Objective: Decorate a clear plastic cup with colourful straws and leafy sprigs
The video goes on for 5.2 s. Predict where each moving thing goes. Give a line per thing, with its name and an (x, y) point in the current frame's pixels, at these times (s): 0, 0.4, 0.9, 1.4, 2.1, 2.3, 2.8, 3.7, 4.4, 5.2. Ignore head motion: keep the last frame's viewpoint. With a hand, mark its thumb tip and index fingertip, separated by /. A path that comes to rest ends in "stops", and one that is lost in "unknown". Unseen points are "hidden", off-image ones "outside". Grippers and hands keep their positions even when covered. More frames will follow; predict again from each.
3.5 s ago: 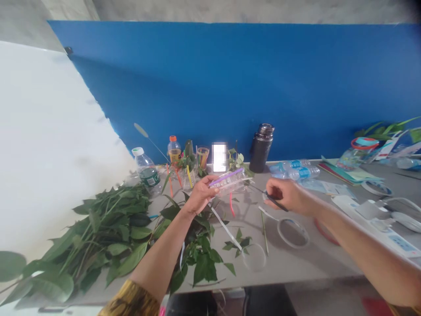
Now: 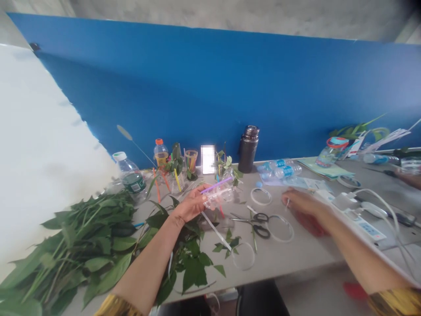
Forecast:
clear plastic cup with purple straw: (219, 193) (218, 191) (214, 186) (203, 175) (205, 179) (203, 181) (207, 183) (207, 183) (205, 179) (207, 179)
white straw piece: (286, 203) (284, 200) (279, 187) (196, 178) (205, 168) (198, 174) (204, 183) hidden (211, 170) (212, 170)
left hand: (208, 198)/(213, 189) (207, 197)/(212, 188) (204, 191)/(210, 182) (194, 180)/(199, 177) (198, 183)/(201, 179) (198, 183)/(199, 181) (203, 185)/(205, 181) (207, 189)/(207, 182) (205, 188)/(207, 180) (209, 190)/(208, 179)

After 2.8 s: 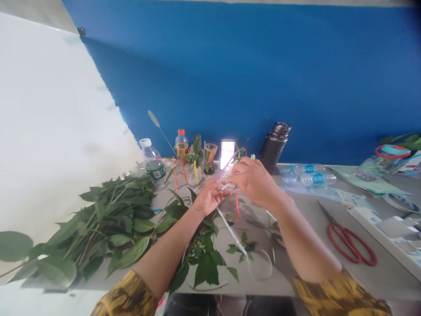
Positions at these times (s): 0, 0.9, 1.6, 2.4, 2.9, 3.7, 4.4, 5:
white straw piece: (228, 179) hidden (237, 167) stops
left hand: (222, 181)/(225, 177) (227, 186)/(227, 178) (225, 184)/(227, 176) (229, 187)/(229, 175) (228, 185)/(228, 175) (227, 183)/(225, 171) stops
right hand: (233, 178)/(228, 187) (231, 179)/(227, 186) (235, 171)/(234, 174) (231, 172)/(237, 177) (230, 171)/(235, 178) (227, 174)/(232, 178) (228, 168)/(231, 178) (227, 169)/(229, 177)

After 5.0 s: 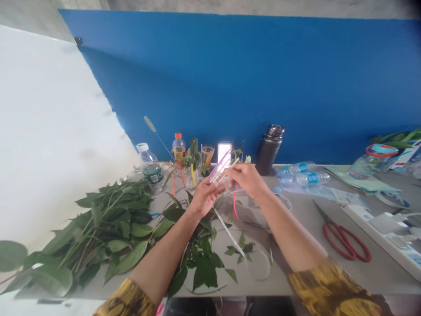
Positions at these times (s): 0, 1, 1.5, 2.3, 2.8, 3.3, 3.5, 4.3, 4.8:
clear plastic cup with purple straw: (222, 175) (223, 175) (224, 174) (226, 173) (222, 172) (223, 170) (224, 170) (210, 165) (210, 165)
white straw piece: (230, 169) (232, 169) (234, 167) (237, 170) (225, 164) (223, 163) (224, 163) (209, 161) (209, 160)
left hand: (221, 184)/(221, 175) (222, 184)/(212, 168) (220, 183)/(222, 174) (221, 182)/(220, 176) (215, 179)/(214, 174) (217, 181)/(213, 175) (216, 181)/(213, 175) (202, 173)/(207, 169) (202, 171)/(207, 169)
right hand: (223, 171)/(225, 179) (226, 174)/(229, 179) (226, 172)/(231, 178) (228, 176)/(230, 178) (231, 179)/(230, 175) (224, 173)/(230, 164) (222, 172)/(230, 170) (218, 198)/(215, 196) (219, 196)/(216, 197)

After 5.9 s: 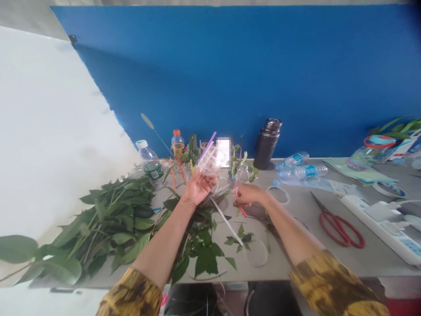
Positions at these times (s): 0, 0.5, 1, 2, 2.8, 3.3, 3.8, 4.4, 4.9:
pale pink straw piece: hidden hidden hidden (234, 146) (221, 161) (222, 161) (222, 158) (221, 158) (218, 157)
left hand: (203, 168)/(207, 166) (202, 167)/(206, 165) (201, 167)/(205, 164) (199, 168)/(205, 165) (206, 169)/(207, 166) (204, 169)/(206, 167) (206, 169)/(207, 166) (213, 174)/(214, 167) (209, 172)/(211, 167)
right hand: (237, 205)/(243, 207) (222, 185)/(221, 186) (213, 180)/(216, 175) (229, 153)/(227, 154) (215, 167)/(218, 171) (215, 167)/(220, 172) (214, 166)/(220, 174) (212, 168)/(224, 167) (217, 165)/(222, 160)

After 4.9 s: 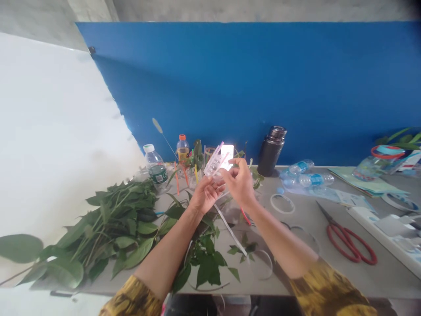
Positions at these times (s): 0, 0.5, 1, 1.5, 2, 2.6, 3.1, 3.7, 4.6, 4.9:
clear plastic cup with purple straw: (219, 164) (222, 168) (222, 168) (222, 168) (223, 169) (222, 169) stops
white straw piece: (213, 159) (219, 161) (219, 161) (220, 161) (221, 163) (219, 164) stops
left hand: (214, 177)/(216, 172) (214, 177)/(216, 177) (216, 179)/(216, 176) (216, 179)/(216, 177) (216, 178)/(220, 180) (220, 179)/(217, 170) (220, 178)/(219, 172) (219, 177)/(216, 170) (220, 178)/(214, 170) (220, 178)/(211, 170)
right hand: (222, 170)/(227, 165) (224, 167)/(226, 170) (224, 166)/(227, 172) (222, 167)/(228, 173) (223, 170)/(229, 174) (220, 174)/(225, 178) (221, 174)/(222, 169) (224, 173)/(222, 173) (223, 170)/(222, 175) (224, 171)/(222, 176)

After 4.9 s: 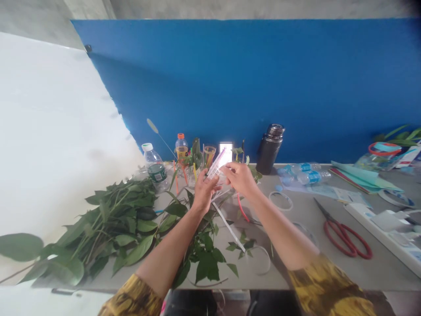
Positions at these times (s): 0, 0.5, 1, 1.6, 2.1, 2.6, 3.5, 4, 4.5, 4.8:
clear plastic cup with purple straw: (220, 170) (222, 170) (222, 170) (222, 170) (219, 170) (223, 176) (223, 179) stops
white straw piece: (216, 163) (219, 162) (219, 162) (219, 162) (215, 164) (217, 170) (218, 175) stops
bunch of green, yellow and red straws: hidden hidden hidden hidden hidden (206, 157) (206, 157) (205, 156) (208, 149) (213, 138)
left hand: (218, 176)/(209, 168) (220, 179)/(221, 172) (219, 179)/(218, 168) (216, 178)/(217, 176) (212, 177)/(215, 171) (212, 181)/(220, 178) (210, 185)/(219, 182) (210, 184)/(219, 181) stops
right hand: (222, 169)/(221, 174) (225, 166)/(224, 171) (226, 168)/(225, 172) (227, 165)/(226, 169) (222, 173)/(220, 161) (230, 142)/(231, 149) (210, 150)/(208, 151) (209, 153)/(208, 154) (213, 142)/(210, 142) (226, 128)/(221, 129)

